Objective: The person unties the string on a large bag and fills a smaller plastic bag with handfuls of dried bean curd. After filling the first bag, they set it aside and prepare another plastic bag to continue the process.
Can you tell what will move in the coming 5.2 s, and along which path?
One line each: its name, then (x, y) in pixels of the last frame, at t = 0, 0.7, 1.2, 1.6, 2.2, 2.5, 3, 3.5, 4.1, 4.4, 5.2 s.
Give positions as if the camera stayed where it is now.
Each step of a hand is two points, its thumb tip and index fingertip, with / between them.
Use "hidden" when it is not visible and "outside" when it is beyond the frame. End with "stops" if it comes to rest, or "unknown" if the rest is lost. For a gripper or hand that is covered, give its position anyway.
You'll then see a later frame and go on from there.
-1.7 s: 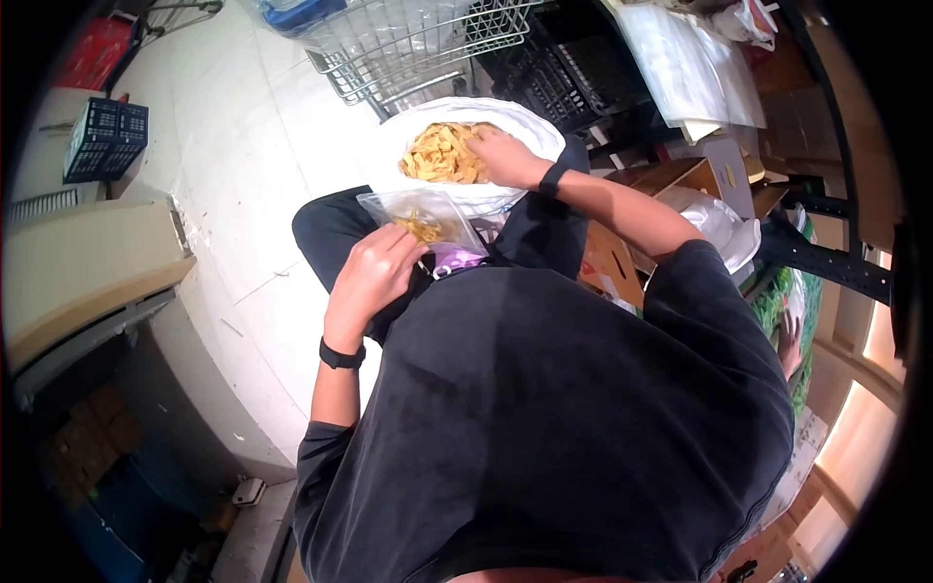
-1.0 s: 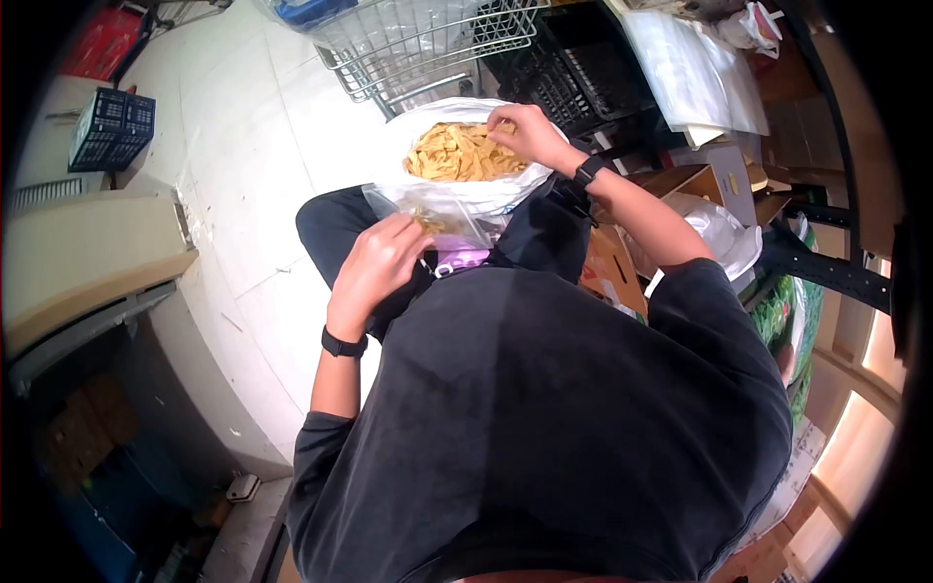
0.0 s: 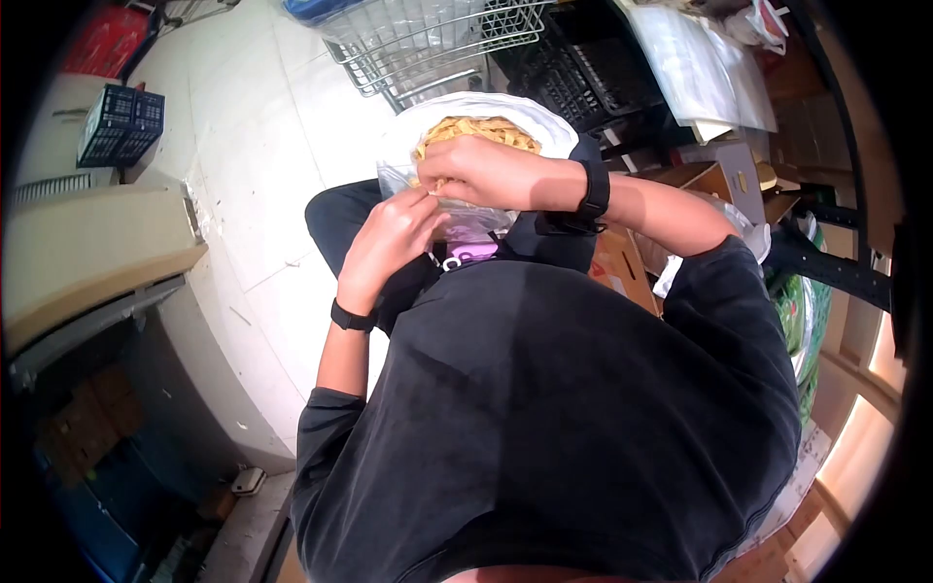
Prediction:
small clear plastic bag: (455, 214) (449, 214) (451, 214) (458, 219) (445, 207) (435, 210) (434, 204) (440, 208) (444, 206) (444, 209) (453, 206)
handful of dried bean curd strips: (442, 182) (449, 176) (452, 164) (435, 187) hidden hidden hidden hidden hidden hidden hidden
handful of dried bean curd strips: hidden hidden hidden hidden hidden hidden hidden hidden (475, 138) (480, 130) (496, 108)
left hand: (446, 214)/(433, 207) (439, 216)/(429, 207) (445, 222)/(430, 217) (450, 218)/(436, 210) (441, 218)/(422, 216) (427, 220)/(414, 220) (429, 221)/(415, 223) (438, 227)/(425, 228) (443, 221)/(426, 221) (438, 221)/(422, 219) (453, 198)/(432, 195)
right hand: (442, 190)/(435, 179) (443, 171)/(436, 170) (439, 165)/(440, 162) (436, 190)/(424, 182) (469, 143)/(443, 144) (488, 149)/(463, 126) (473, 162)/(450, 132) (476, 149)/(449, 133) (478, 145)/(461, 130) (481, 142)/(471, 130) (489, 118)/(485, 108)

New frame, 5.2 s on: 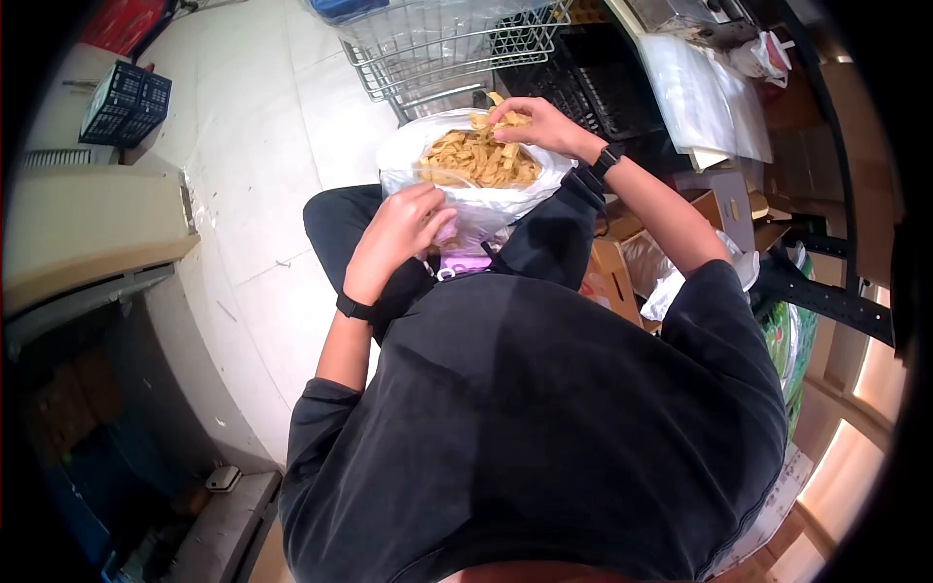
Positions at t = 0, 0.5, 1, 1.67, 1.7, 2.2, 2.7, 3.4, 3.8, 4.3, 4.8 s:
small clear plastic bag: (455, 216) (453, 212) (455, 209) (449, 204) (449, 204) (433, 207) (551, 130) (787, 56) (736, 24) (741, 22) (733, 28)
handful of dried bean curd strips: (503, 124) (487, 150) (451, 140) hidden hidden hidden hidden hidden hidden hidden hidden
left hand: (455, 209)/(435, 204) (458, 202)/(439, 196) (470, 185)/(455, 177) (463, 184)/(446, 178) (462, 185)/(445, 180) (430, 200)/(409, 197) (338, 184)/(319, 163) (423, 199)/(424, 175) (419, 198)/(418, 174) (414, 197)/(411, 172) (408, 211)/(406, 154)
right hand: (495, 133)/(492, 123) (473, 152)/(459, 141) (457, 160)/(445, 140) (474, 139)/(465, 126) (477, 142)/(469, 128) (489, 192)/(496, 182) (720, 128)/(706, 122) unknown

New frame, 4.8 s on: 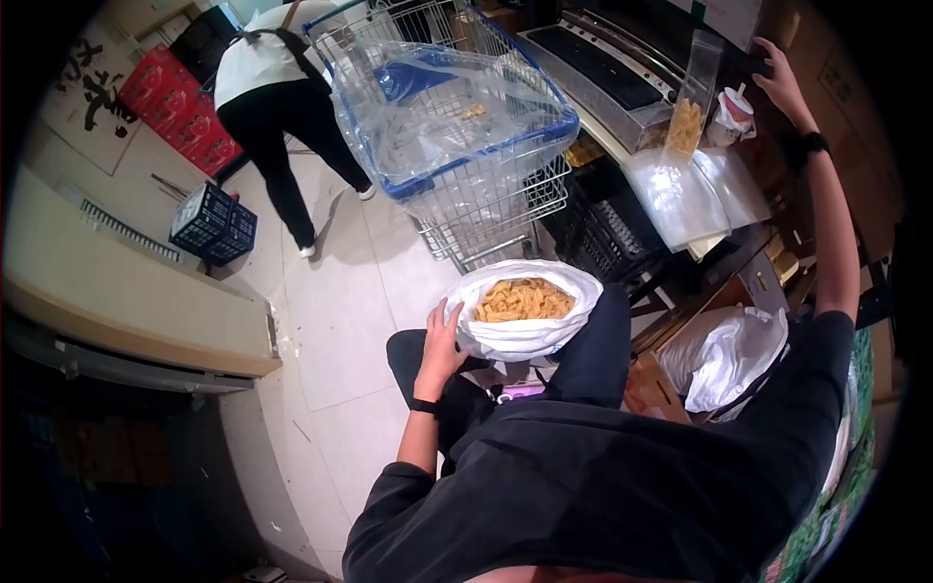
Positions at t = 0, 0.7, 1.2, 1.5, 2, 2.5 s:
large white bag of dried bean curd: (522, 309) (522, 309) (516, 342) (516, 338) (529, 267) (575, 247)
left hand: (468, 347)/(462, 301) (460, 349)/(447, 296) (450, 341)/(455, 327) (457, 344)/(457, 333) (492, 296)/(494, 303) (610, 285)/(612, 288)
right hand: (756, 68)/(752, 32) (669, 324)/(677, 270) (574, 343)/(569, 312) (573, 322)/(570, 314) (600, 210)/(591, 197) (598, 173)/(590, 164)

